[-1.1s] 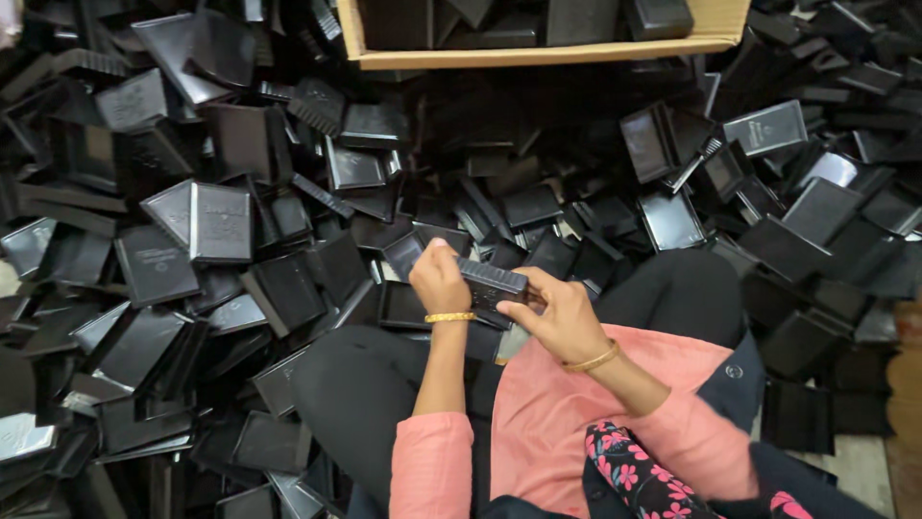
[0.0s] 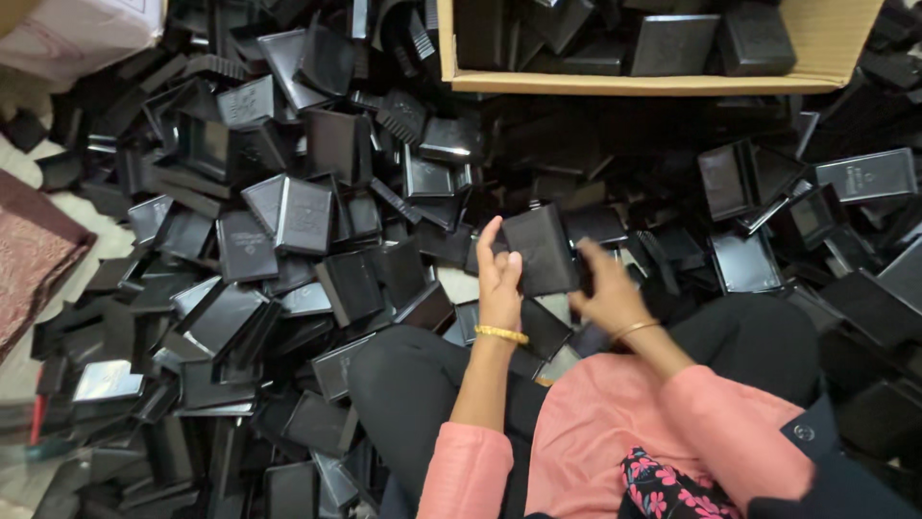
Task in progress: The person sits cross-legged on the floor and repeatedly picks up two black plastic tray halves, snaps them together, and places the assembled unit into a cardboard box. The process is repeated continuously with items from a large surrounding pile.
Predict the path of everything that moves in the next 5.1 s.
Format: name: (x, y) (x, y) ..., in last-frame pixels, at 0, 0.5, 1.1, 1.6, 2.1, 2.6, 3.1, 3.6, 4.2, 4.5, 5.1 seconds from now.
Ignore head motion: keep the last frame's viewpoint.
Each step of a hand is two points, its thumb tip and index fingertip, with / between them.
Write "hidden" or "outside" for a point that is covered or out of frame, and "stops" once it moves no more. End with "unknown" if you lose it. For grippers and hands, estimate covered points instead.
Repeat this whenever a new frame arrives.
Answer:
black plastic tray half: (540, 249) (565, 283) (551, 305) (536, 288) hidden hidden hidden hidden hidden hidden hidden
black plastic tray half: (588, 268) (577, 281) (558, 302) (542, 284) hidden hidden hidden hidden hidden hidden hidden
black plastic tray half: hidden hidden (502, 213) (502, 213) (498, 213) (481, 235) (574, 287) (544, 299) (558, 328) (541, 319) hidden
black plastic tray half: hidden hidden hidden hidden hidden (608, 278) (621, 278) (556, 302) (565, 323) (547, 311) hidden
left hand: (520, 255)/(496, 224) (537, 250)/(550, 231) (531, 248)/(556, 273) (476, 247)/(504, 259) (533, 255)/(529, 236) (492, 263)/(486, 224) (549, 287)/(540, 260) (509, 254)/(535, 248) (529, 260)/(535, 281) (505, 264)/(506, 283) (541, 252)/(536, 241)
right hand: (571, 293)/(583, 242) (562, 324)/(587, 290) (581, 325)/(561, 315) (573, 289)/(592, 273) (568, 320)/(557, 269) (617, 282)/(623, 264) (628, 280)/(633, 268) (554, 324)/(573, 273) (580, 323)/(556, 314) (552, 335)/(558, 306) (608, 213)/(604, 201)

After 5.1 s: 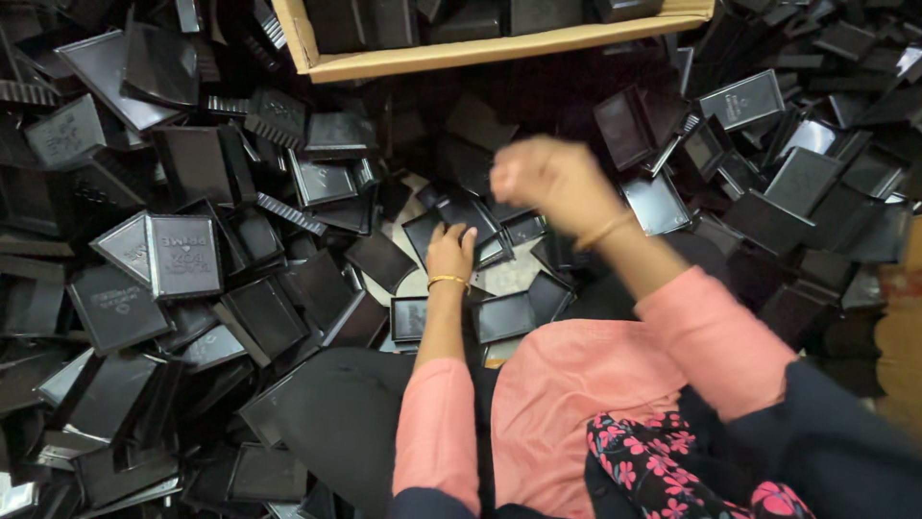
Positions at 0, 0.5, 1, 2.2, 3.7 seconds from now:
black plastic tray half: (428, 235) (404, 283) (477, 286) (469, 297) hidden
black plastic tray half: hidden (527, 237) (489, 275) (475, 285) hidden
black plastic tray half: hidden (467, 238) (467, 238) (467, 238) (459, 276)
left hand: (466, 228)/(459, 218) (401, 289)/(376, 237) (449, 255)/(463, 242) (413, 252)/(434, 263) (404, 242)/(442, 225)
right hand: (517, 180)/(511, 169) (536, 239)/(540, 235) (496, 308)/(500, 255) (494, 320)/(504, 293) (463, 316)/(473, 259)

